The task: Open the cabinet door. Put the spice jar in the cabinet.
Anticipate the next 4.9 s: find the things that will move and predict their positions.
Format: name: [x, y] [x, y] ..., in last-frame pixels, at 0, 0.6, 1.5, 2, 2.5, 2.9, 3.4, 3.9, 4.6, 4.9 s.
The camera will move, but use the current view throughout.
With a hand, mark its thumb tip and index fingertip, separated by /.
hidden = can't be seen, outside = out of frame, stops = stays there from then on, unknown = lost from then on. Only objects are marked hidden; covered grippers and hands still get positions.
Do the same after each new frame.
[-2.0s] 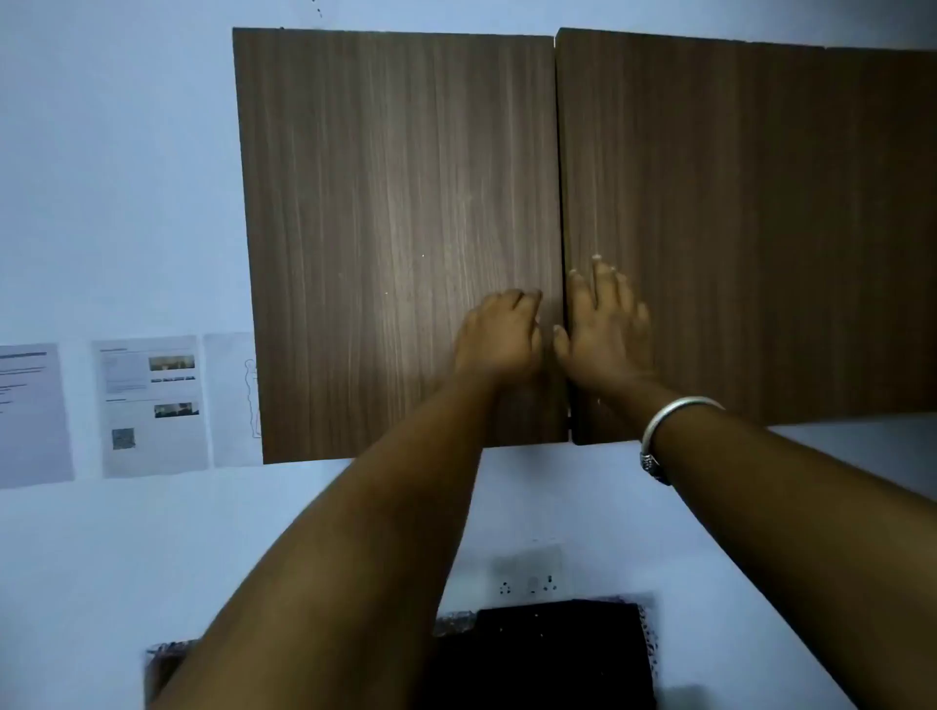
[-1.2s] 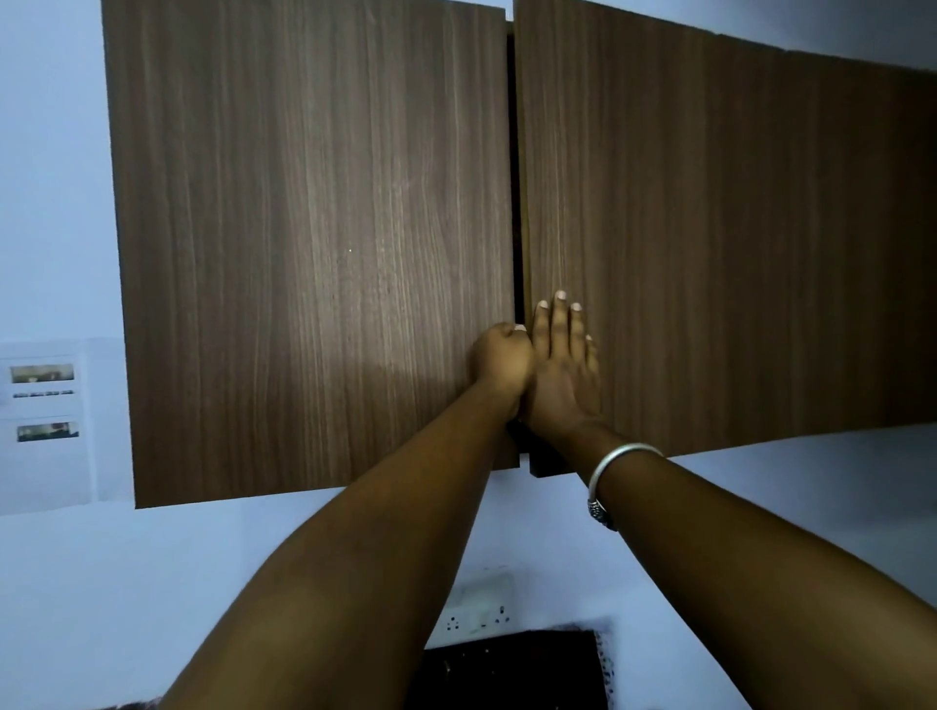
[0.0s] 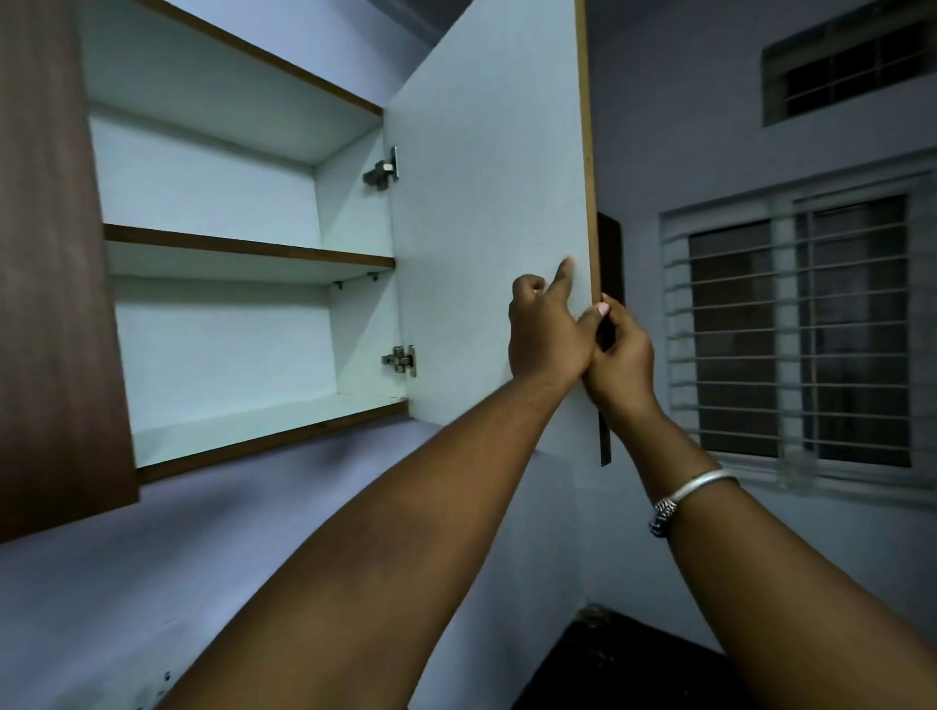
wooden cabinet door with right-side hinges: [490, 227] [501, 233] [368, 273] [368, 273] hidden hidden hidden hidden hidden hidden
wooden cabinet door with left-side hinges: [56, 263] [56, 263] outside outside hidden hidden hidden hidden hidden hidden
left hand: [599, 295]/[561, 253] [592, 305]/[576, 274] [62, 353]/[36, 303] [41, 309]/outside unknown
right hand: [584, 318]/[585, 297] [599, 319]/[621, 286] [82, 341]/[88, 339] [46, 340]/outside unknown

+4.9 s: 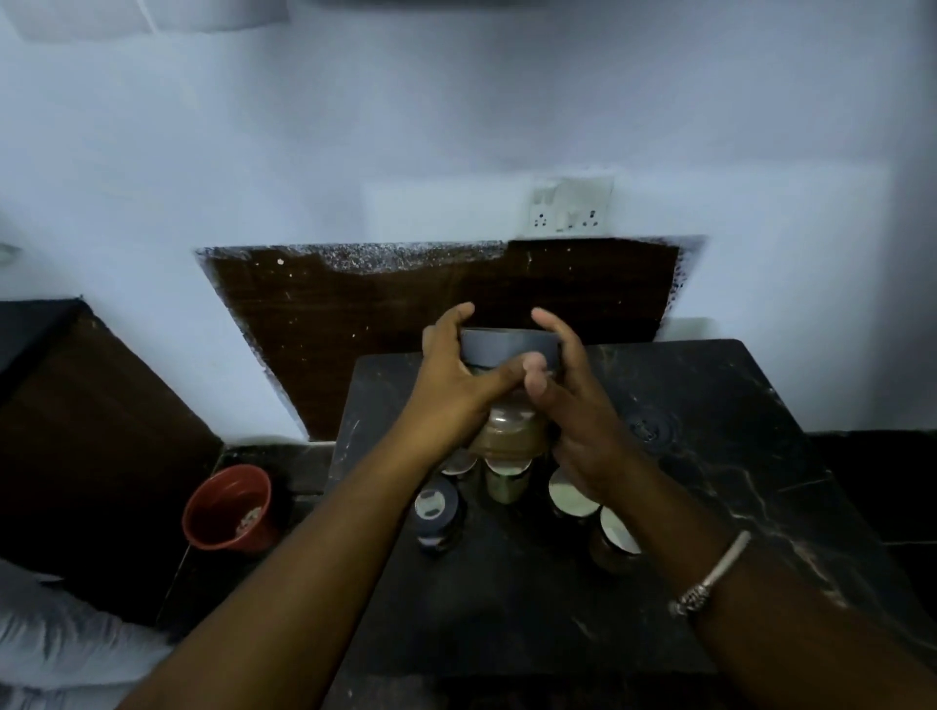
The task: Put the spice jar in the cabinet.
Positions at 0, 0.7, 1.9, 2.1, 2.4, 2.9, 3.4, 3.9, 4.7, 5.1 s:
garam masala jar with gray lid: [509, 392] [529, 317] outside outside outside outside stops
black pepper jar with gray lid: [435, 517] [435, 517] [435, 517] [435, 517] [435, 517] [435, 517] [435, 517] [430, 503] [486, 361] [508, 309]
left hand: [533, 367]/[488, 311] [525, 269]/[527, 258] outside outside outside outside [404, 397]/[412, 364] [450, 534]/[419, 470] [447, 335]/[483, 295] [498, 252]/[502, 234]
right hand: [522, 372]/[530, 313] [586, 264]/[536, 246] outside outside outside outside [424, 381]/[426, 358] [439, 552]/[448, 476] [537, 336]/[503, 300] [572, 273]/[510, 257]

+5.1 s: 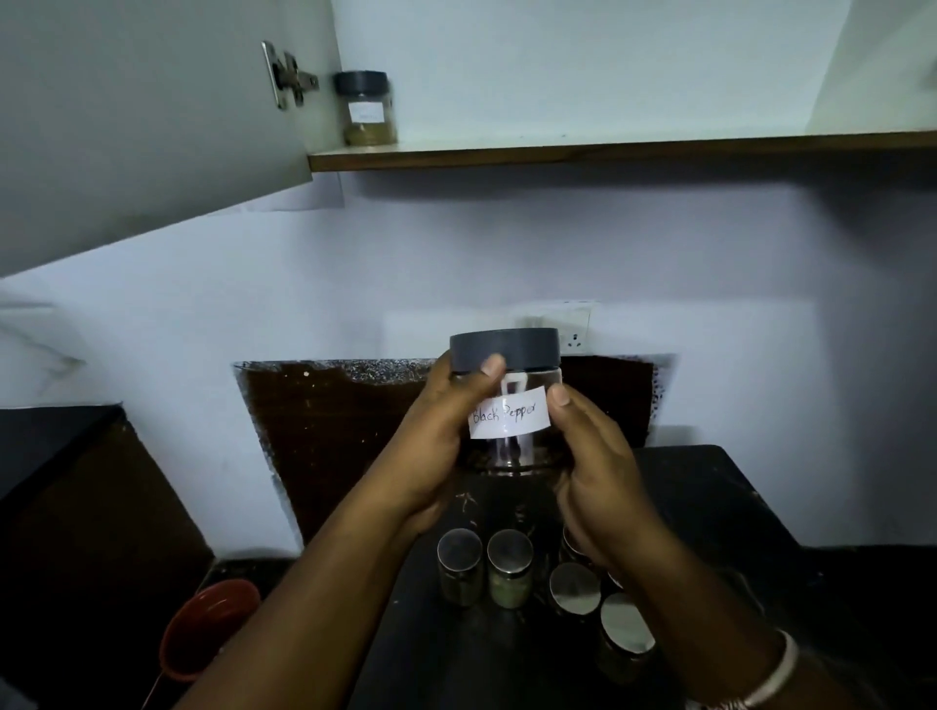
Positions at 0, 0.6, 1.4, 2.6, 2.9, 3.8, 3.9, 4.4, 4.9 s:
black pepper jar with gray lid: [508, 403] [489, 175] [419, 98] [414, 106] stops
cinnamon jar with steel lid: [460, 567] [460, 567] [460, 567] [460, 567] [460, 567] [463, 511] [462, 492] [476, 451] [499, 402]
left hand: [501, 369]/[503, 357] [455, 130]/[481, 163] [397, 84]/[401, 84] [402, 111]/[413, 96] [436, 365]/[452, 327] [435, 509]/[444, 456] [440, 484]/[445, 441] [477, 413]/[470, 385] [490, 338]/[499, 342]
right hand: [547, 382]/[509, 372] [533, 169]/[509, 159] [416, 90]/[424, 92] [411, 90]/[429, 69] [464, 336]/[460, 316] [477, 539]/[466, 493] [467, 527]/[466, 469] [483, 507]/[514, 408] [510, 458]/[535, 364]

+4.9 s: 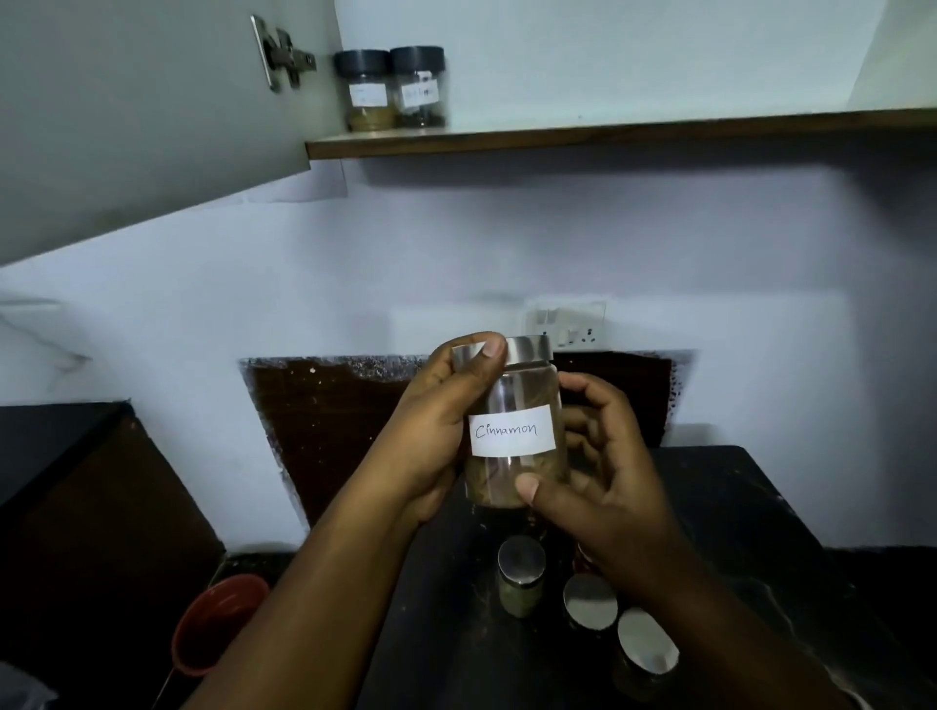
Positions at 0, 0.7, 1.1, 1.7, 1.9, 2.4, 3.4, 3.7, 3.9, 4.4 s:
cinnamon jar with steel lid: [511, 422] [478, 51] [470, 89] stops
fennel jar with steel lid: [520, 575] [520, 575] [520, 575] [520, 575] [520, 575] [520, 575] [519, 446] [555, 392] [558, 377] [558, 86]
left hand: [501, 349]/[510, 350] [441, 30]/[444, 51] unknown
right hand: [524, 487]/[552, 377] [469, 68]/outside [466, 102]/[490, 65] [480, 100]/[493, 86] [470, 109]/[472, 68] [498, 531]/[512, 513] [550, 427]/[553, 391] [575, 396]/[580, 352] [576, 384]/[582, 338] [557, 98]/[574, 29]

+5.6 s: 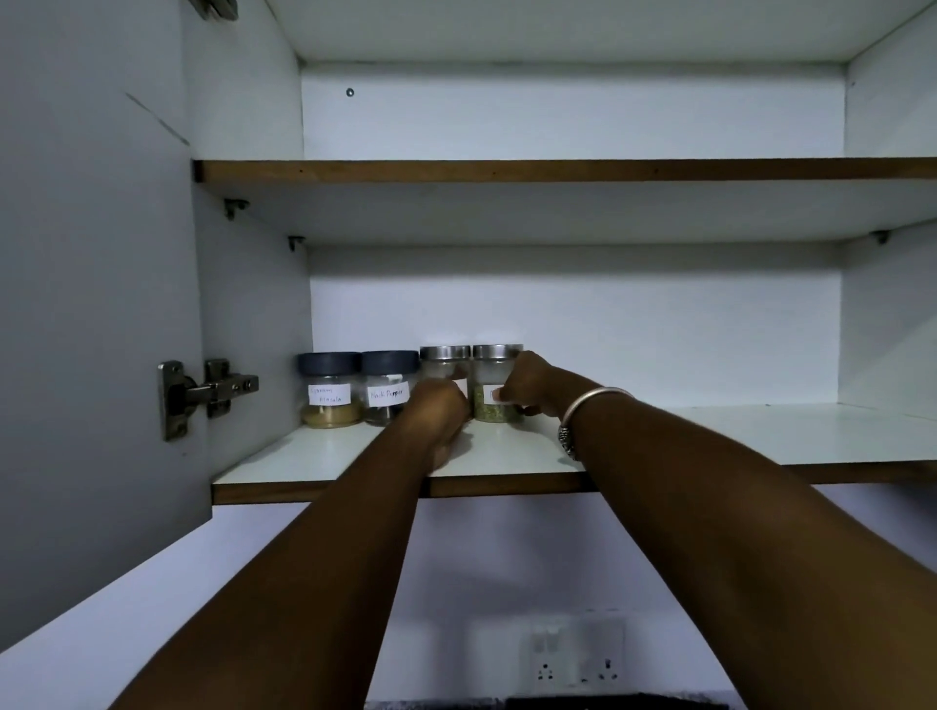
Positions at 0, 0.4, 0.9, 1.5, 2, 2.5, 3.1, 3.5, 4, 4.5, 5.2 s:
cloves jar with steel lid: outside outside outside outside hidden hidden hidden [618, 355] [565, 384] [552, 382] hidden
left hand: [465, 416]/[469, 406] [517, 395]/[534, 387] outside outside unknown
right hand: [494, 396]/[504, 386] [510, 420]/[526, 399] outside outside unknown

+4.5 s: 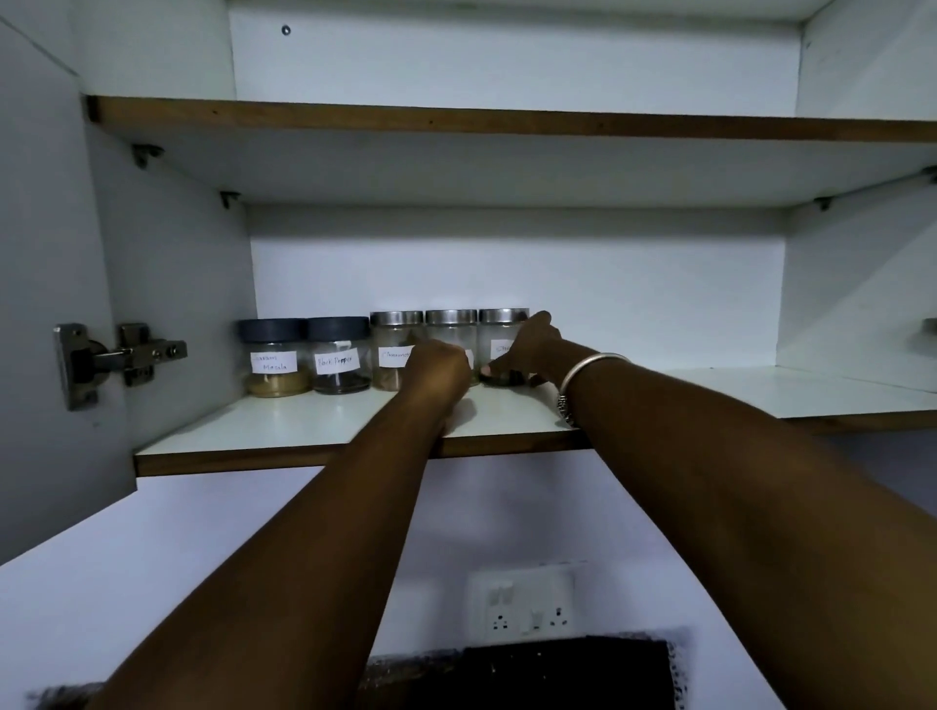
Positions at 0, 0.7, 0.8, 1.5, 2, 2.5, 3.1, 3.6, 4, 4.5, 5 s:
cinnamon jar with steel lid: outside outside outside outside outside outside [669, 314] [563, 345] [558, 345] [576, 379] hidden
left hand: [457, 365]/[460, 363] outside outside outside outside outside [619, 296]/[615, 242] [505, 369]/[505, 379] [507, 373]/[506, 378] [520, 421]/[531, 410] outside
right hand: [477, 373]/[534, 326] outside outside outside outside outside [662, 286]/[693, 274] [542, 335]/[554, 333] [545, 341]/[557, 343] [561, 407]/[588, 383] outside

